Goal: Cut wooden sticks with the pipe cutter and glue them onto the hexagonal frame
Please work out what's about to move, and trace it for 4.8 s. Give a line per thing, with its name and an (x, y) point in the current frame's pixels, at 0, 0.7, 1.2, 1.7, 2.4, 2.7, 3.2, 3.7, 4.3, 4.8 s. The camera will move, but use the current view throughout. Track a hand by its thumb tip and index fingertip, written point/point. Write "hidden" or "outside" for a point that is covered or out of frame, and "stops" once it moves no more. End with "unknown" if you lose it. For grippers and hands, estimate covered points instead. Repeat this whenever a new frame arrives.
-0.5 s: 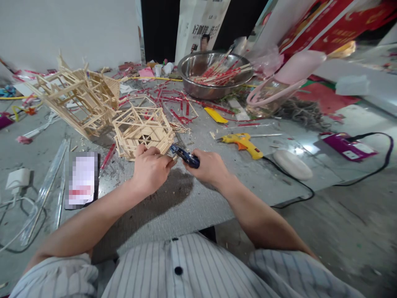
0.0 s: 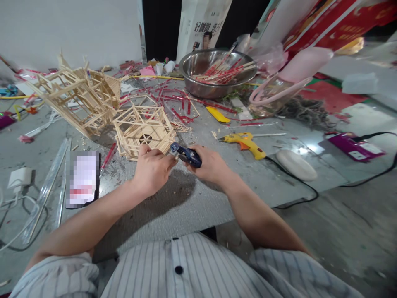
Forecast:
blue pipe cutter: (189, 156) (190, 159) (190, 159) (190, 159) (194, 150) (203, 140) (195, 154) (199, 160) stops
short wooden stick: (176, 156) (180, 161) (181, 161) (181, 161) (182, 160) (166, 151) (158, 124) (161, 138) (154, 140) (153, 140)
left hand: (175, 160)/(169, 166) (178, 162)/(175, 166) (172, 165)/(176, 168) (171, 165)/(174, 170) (174, 164)/(170, 176) (168, 152)/(168, 152) (156, 125)/(155, 127) (151, 138)/(152, 140) stops
right hand: (186, 164)/(184, 153) (191, 170)/(182, 155) (191, 169)/(184, 154) (191, 168)/(185, 154) (192, 159)/(193, 157) (196, 148)/(207, 143) (187, 162)/(201, 151) (166, 137)/(170, 144) (149, 136)/(158, 138) (151, 135)/(154, 137)

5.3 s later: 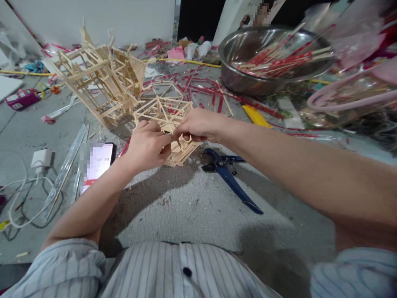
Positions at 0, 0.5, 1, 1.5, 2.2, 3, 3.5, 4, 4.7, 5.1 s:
left hand: (167, 143)/(171, 143) (177, 153)/(176, 143) (177, 156)/(178, 140) (178, 155)/(177, 142) (179, 157)/(178, 141) stops
right hand: (177, 136)/(178, 138) (176, 136)/(178, 137) (176, 136)/(178, 138) (176, 136)/(178, 139) (176, 136)/(177, 138) (177, 136)/(178, 142) (180, 159)/(178, 155) stops

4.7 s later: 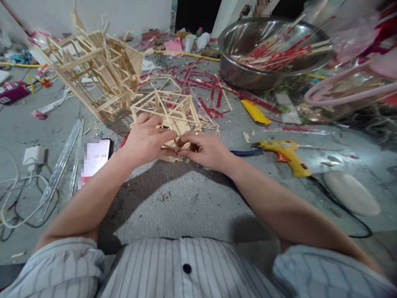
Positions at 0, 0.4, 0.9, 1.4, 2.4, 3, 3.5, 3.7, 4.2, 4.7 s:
yellow hot glue gun: (287, 152) (287, 152) (287, 152) (287, 152) (287, 152) (287, 152) (287, 152) (287, 152) (287, 152) (290, 135)
right hand: (177, 153)/(177, 150) (178, 152)/(176, 150) (175, 115)/(178, 120) (165, 121)/(172, 126) (177, 115)/(177, 115) (244, 137)/(241, 137) (166, 119)/(173, 126) (166, 122)/(172, 126) (174, 115)/(175, 118) unknown

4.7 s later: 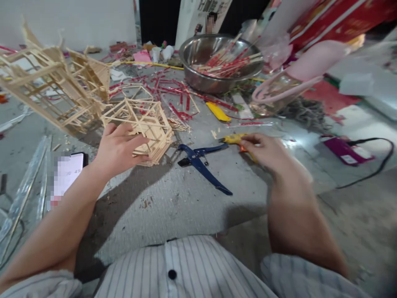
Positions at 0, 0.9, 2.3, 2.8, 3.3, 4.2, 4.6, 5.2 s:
yellow hot glue gun: (235, 131) (237, 116) (150, 109) (156, 107) (153, 110) (155, 111) (156, 111) (151, 110)

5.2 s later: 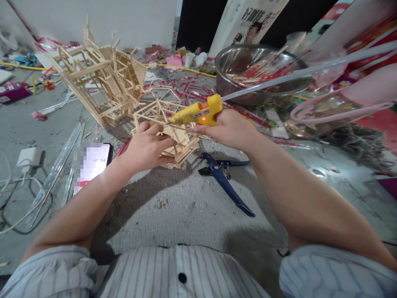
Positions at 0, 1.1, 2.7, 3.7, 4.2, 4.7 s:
yellow hot glue gun: (201, 113) (234, 143) hidden (229, 151) (229, 149) (268, 143)
right hand: (190, 129)/(196, 128) (220, 162)/(225, 160) unknown

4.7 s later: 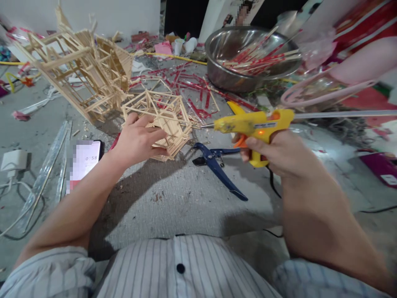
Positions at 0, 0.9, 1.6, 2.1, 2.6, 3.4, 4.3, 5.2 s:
yellow hot glue gun: (257, 127) (272, 146) (259, 146) stops
right hand: (240, 140)/(239, 144) (258, 147)/(269, 157) (166, 125)/(172, 133) (164, 126)/(171, 138) (162, 126)/(169, 137) (162, 125)/(168, 136) (169, 150)/(169, 150) (167, 149)/(169, 147)

